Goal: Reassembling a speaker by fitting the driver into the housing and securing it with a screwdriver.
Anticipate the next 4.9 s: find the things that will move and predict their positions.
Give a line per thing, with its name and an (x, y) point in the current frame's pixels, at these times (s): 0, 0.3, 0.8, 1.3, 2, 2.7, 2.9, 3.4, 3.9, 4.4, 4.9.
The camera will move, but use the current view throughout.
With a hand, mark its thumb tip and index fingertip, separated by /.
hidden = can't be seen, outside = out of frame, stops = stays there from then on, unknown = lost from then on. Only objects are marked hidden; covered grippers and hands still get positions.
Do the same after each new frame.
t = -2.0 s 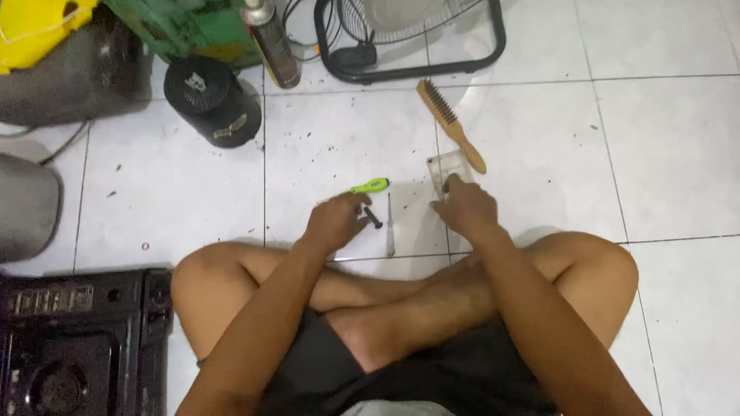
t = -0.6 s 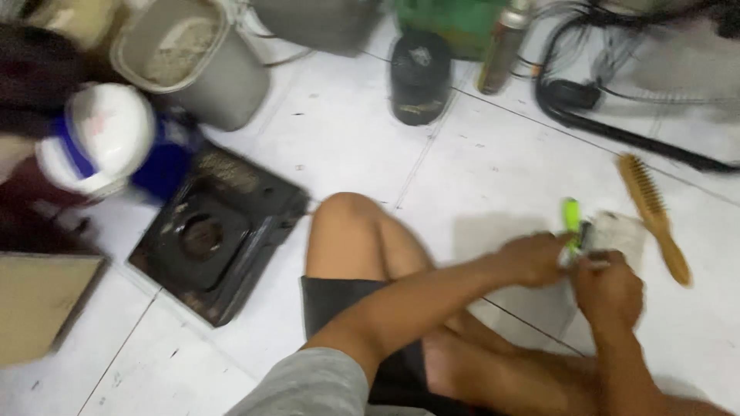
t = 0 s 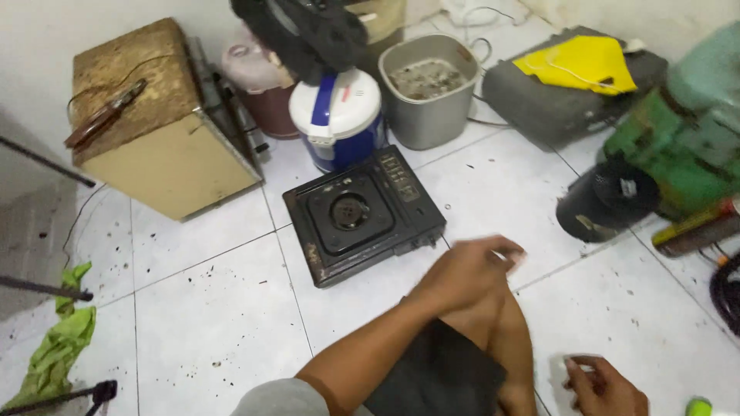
black speaker housing shell: (289, 32) (289, 32) (274, 33) (291, 50) (286, 35) (474, 134) (579, 208) (666, 357) (646, 374) (659, 389) (659, 389)
black speaker front panel with round hole: (318, 29) (318, 29) (312, 21) (325, 37) (307, 12) (491, 139) (605, 221) (709, 381) (690, 390) (697, 402) outside
round white-coned speaker driver: hidden hidden hidden hidden hidden (477, 128) (580, 199) (665, 354) (649, 369) (666, 385) (666, 385)
left hand: (517, 261)/(518, 259) (370, 142)/(368, 142) (321, 75)/(304, 86) (349, 99)/(333, 104) (316, 86)/(321, 85) (424, 216)/(429, 207) (516, 294)/(525, 270) outside/(609, 399) outside outside/(585, 398) (658, 306)/(661, 304)
right hand: (572, 370)/(571, 369) (456, 270)/(451, 264) (377, 236)/(373, 238) (359, 196)/(353, 202) (384, 196)/(376, 197) (581, 190)/(551, 177) (688, 286)/(649, 259) outside outside outside outside

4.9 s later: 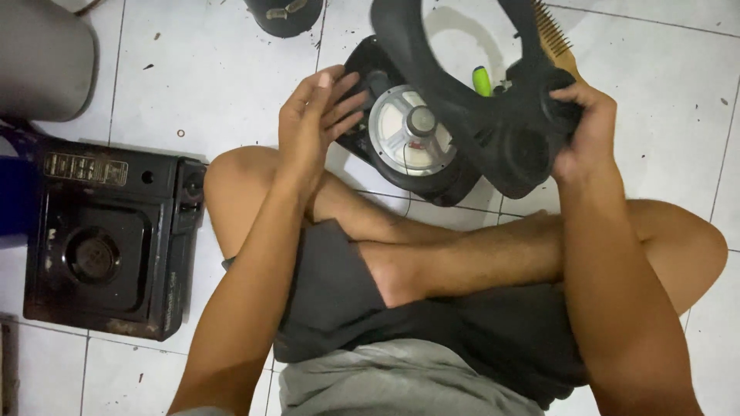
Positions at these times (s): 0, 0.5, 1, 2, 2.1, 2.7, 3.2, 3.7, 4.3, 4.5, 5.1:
black speaker housing shell: (410, 127) (410, 127) (410, 127) (410, 127) (410, 127) (410, 127) (410, 127) (412, 143) (415, 145) (420, 158) (420, 158)
black speaker front panel with round hole: (486, 87) (429, 88) (396, 83) (424, 101) (427, 97) (478, 79) (470, 56) (446, 33) (414, 12) (419, 19) (424, 43)
round white-coned speaker driver: (413, 129) (413, 129) (413, 129) (413, 129) (413, 129) (413, 129) (413, 129) (413, 129) (413, 129) (405, 148) (413, 155)
left hand: (324, 84)/(340, 69) (327, 94)/(340, 81) (236, 87)/(294, 71) (283, 100)/(317, 66) (288, 98)/(316, 63) (341, 77)/(368, 55) (354, 106)/(357, 91) (323, 150)/(344, 114) (344, 121)/(341, 91) (390, 142)/(382, 113) (419, 165)/(416, 131)
right hand: (565, 96)/(553, 83) (514, 103)/(505, 61) (502, 145)/(516, 103) (536, 134)/(521, 52) (554, 126)/(531, 48) (566, 78)/(539, 91) (541, 76)/(527, 86) (541, 52)/(525, 64) (497, 39)/(477, 43) (489, 54)/(480, 58) (519, 100)/(507, 97)

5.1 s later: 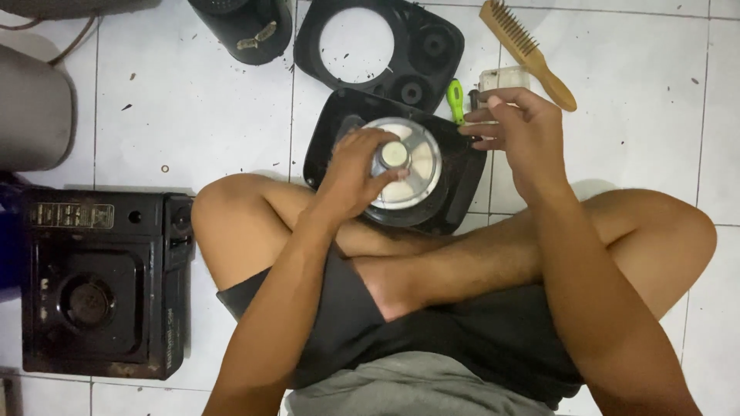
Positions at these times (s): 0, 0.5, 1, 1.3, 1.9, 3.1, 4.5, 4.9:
round white-coned speaker driver: (398, 162) (331, 113) (297, 108) (296, 107) (282, 105) (241, 94) (379, 132) (326, 94)
round black mesh grille: (410, 206) (410, 206) (410, 206) (391, 177) (472, 86) (466, 81) (442, 139) (388, 116)
left hand: (404, 172)/(398, 139) (342, 129)/(338, 106) (311, 122)/(314, 102) (298, 120)/(304, 100) (269, 122)/(285, 103) (241, 124)/(266, 104) (349, 119)/(347, 111) (295, 108)/(293, 95)
right hand: (496, 100)/(484, 97) (464, 117)/(453, 111) (435, 204)/(418, 164) (435, 214)/(400, 164) (511, 116)/(503, 88) (516, 105)/(500, 82) (447, 131)/(423, 109) (448, 99)/(413, 101)

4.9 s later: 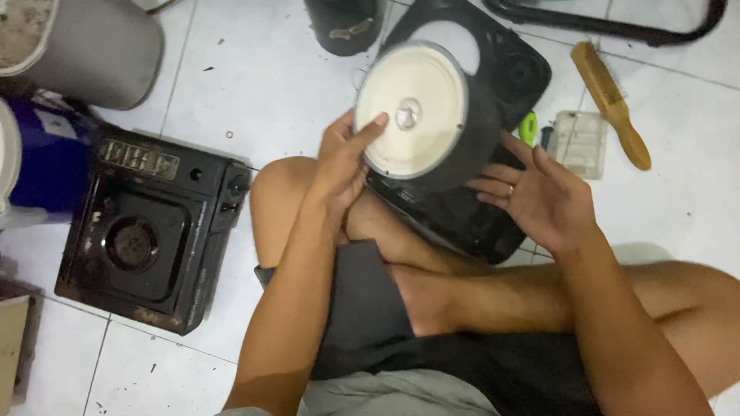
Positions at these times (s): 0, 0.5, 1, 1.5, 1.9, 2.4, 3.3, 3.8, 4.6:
black speaker housing shell: (457, 208) (457, 208) (457, 208) (457, 208) (457, 208) (457, 208) (447, 173) (487, 121) (525, 121)
round white-coned speaker driver: (410, 111) (284, 74) (292, 88) (295, 93) (286, 100) stops
round black mesh grille: (468, 144) (332, 110) (325, 126) (338, 120) (326, 127) stops
small green circuit board: (401, 180) (401, 180) (401, 180) (453, 159) (436, 165) (377, 86) (360, 92) stops
left hand: (383, 119)/(380, 105) (263, 81)/(256, 82) (276, 91)/(268, 95) (269, 102)/(253, 103) (320, 83)/(316, 69) (343, 90)/(342, 87) (365, 143)/(368, 148) (373, 126)/(378, 104) (418, 191)/(426, 173)
right hand: (542, 142)/(498, 136) (373, 95)/(362, 84) (394, 184)/(388, 157) (431, 173)/(462, 154) (428, 179)/(448, 152) (383, 100)/(385, 71) (435, 100)/(448, 101) (545, 146)/(562, 130) (632, 151)/(625, 122)

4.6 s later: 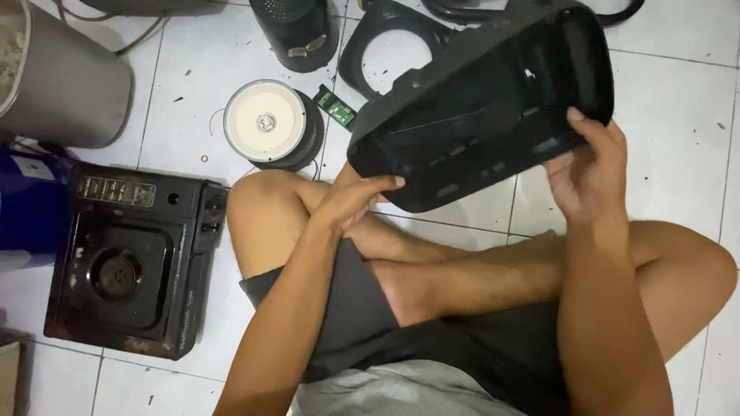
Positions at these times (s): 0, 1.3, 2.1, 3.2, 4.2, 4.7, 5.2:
black speaker housing shell: (486, 110) (552, 163) (421, 98) (401, 78) (393, 79) (423, 90) (446, 104)
bunch of small screws: hidden hidden (437, 183) (551, 136) (516, 141) stops
left hand: (396, 185)/(402, 169) (435, 196)/(435, 181) (412, 192)/(366, 155) (403, 168)/(350, 132) (389, 164)/(351, 138) (382, 181)/(376, 153) (397, 182)/(361, 132)
right hand: (576, 118)/(566, 95) (460, 152)/(446, 149) (448, 169)/(437, 169) (548, 142)/(545, 135) (561, 125)/(562, 108) (568, 122)/(563, 116) (605, 101)/(595, 96)

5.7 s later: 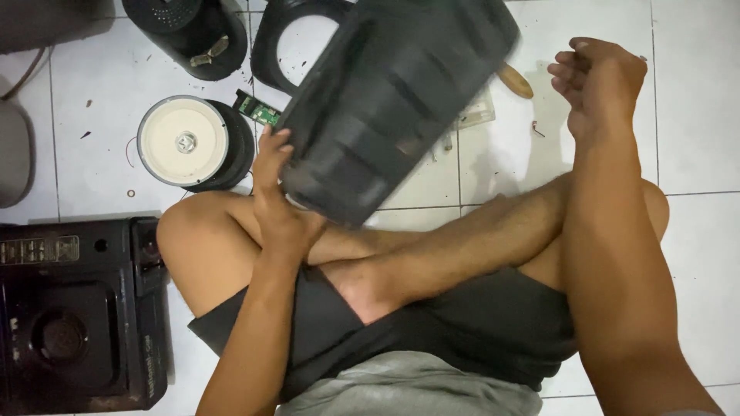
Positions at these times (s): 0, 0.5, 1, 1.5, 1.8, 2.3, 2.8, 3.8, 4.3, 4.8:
black speaker housing shell: (399, 104) (296, 81) (338, 87) (365, 142) (360, 155) (317, 118) outside (4, 132) (33, 133) (33, 133)
black speaker front panel with round hole: (295, 46) (295, 46) (295, 46) (295, 46) (295, 46) (295, 46) (295, 46) (262, 56) (182, 68) (301, 108)
left hand: (337, 182)/(288, 149) (288, 156)/(246, 145) (278, 157)/(275, 138) (269, 126)/(277, 126) (274, 122)/(270, 121) (212, 169)/(215, 131) outside/(1, 242) (39, 175)/(52, 198) (194, 153)/(193, 144) (300, 138)/(298, 125)
right hand: (587, 47)/(574, 43) (540, 128)/(544, 123) (524, 86)/(527, 86) (441, 112)/(440, 122) (425, 135)/(430, 143) (428, 113)/(413, 131) (139, 152)/(155, 143) (320, 112)/(315, 98) (304, 116)/(307, 100) (407, 112)/(400, 101)

